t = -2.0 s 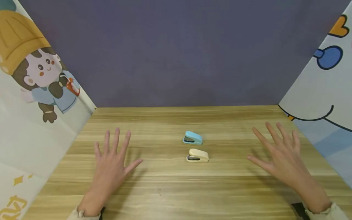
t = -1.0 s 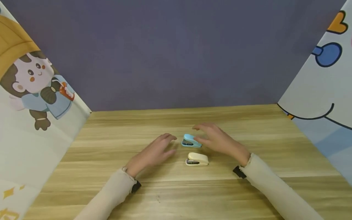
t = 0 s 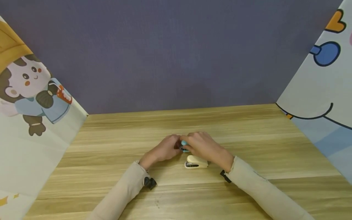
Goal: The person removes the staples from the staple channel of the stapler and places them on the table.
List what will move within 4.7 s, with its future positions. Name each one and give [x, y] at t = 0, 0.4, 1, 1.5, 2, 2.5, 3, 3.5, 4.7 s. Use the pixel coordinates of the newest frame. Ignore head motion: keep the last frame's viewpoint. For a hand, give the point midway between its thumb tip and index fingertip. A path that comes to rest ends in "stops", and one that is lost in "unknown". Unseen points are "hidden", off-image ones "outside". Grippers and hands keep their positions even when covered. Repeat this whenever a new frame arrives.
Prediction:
light blue mini stapler: [185, 147] [186, 148] [188, 147] [191, 148] [193, 147] [196, 147] [198, 146] [199, 145] [193, 148]
right hand: [184, 147] [185, 148] [187, 144] [192, 141] [198, 139] [205, 139] [213, 141] [214, 140] [189, 139]

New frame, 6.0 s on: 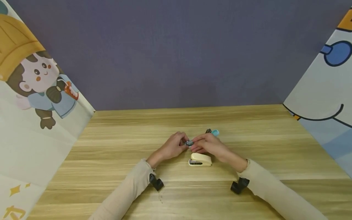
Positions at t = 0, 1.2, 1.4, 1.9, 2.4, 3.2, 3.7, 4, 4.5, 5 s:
light blue mini stapler: [191, 144] [191, 138] [191, 138] [194, 138] [198, 136] [202, 134] stops
small silver staple strip: hidden hidden hidden [196, 134] [204, 130] [223, 124] [231, 125] [231, 127] [234, 131] [234, 132]
left hand: [190, 146] [190, 140] stops
right hand: [195, 143] [194, 137] [194, 137] [200, 135] [208, 132] [229, 125] [237, 126] [237, 128] [239, 133] [240, 134]

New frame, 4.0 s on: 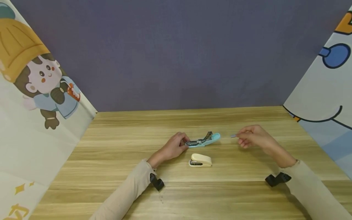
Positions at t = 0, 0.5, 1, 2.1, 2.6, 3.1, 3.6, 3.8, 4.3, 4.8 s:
left hand: [190, 145] [191, 145] [191, 145] [186, 151] [193, 165] [197, 160] stops
right hand: [239, 137] [242, 141] [242, 143] [228, 144] [202, 151] [196, 154] [197, 156] [197, 157] [199, 158] [201, 156]

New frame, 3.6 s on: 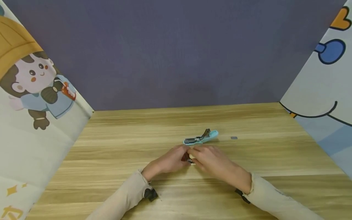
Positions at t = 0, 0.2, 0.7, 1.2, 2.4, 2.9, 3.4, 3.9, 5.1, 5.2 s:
cream mini stapler: [191, 159] [191, 159] [192, 160] [192, 160] [196, 159] [199, 159] [201, 159] [202, 159] [206, 158] [207, 159]
right hand: [192, 158] [193, 159] [194, 161] [196, 159] [199, 156] [204, 153] [206, 152] [211, 152] [223, 154] [225, 154]

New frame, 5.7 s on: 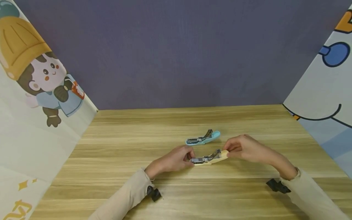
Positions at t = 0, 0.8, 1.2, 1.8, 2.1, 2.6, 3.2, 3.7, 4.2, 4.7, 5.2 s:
cream mini stapler: [209, 159] [200, 160] [198, 161] [199, 161] [199, 161] [198, 159] [197, 158] [196, 159] [196, 159] [197, 159] [200, 158]
small silver staple strip: [197, 160] [197, 160] [197, 160] [197, 160] [197, 160] [195, 158] [195, 157] [195, 158] [195, 158] [197, 157] [202, 152]
right hand: [228, 153] [207, 154] [202, 160] [201, 161] [202, 161] [203, 160] [198, 160] [199, 160] [200, 160] [203, 159] [207, 155]

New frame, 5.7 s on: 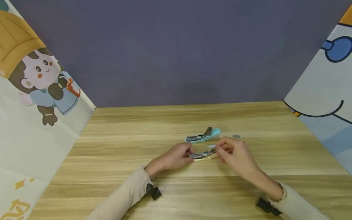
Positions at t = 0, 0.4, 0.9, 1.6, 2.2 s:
small silver staple strip: [212, 146] [224, 144] [234, 139] [240, 148] [238, 154]
right hand: [218, 149] [229, 147] [239, 141] [245, 150] [244, 157]

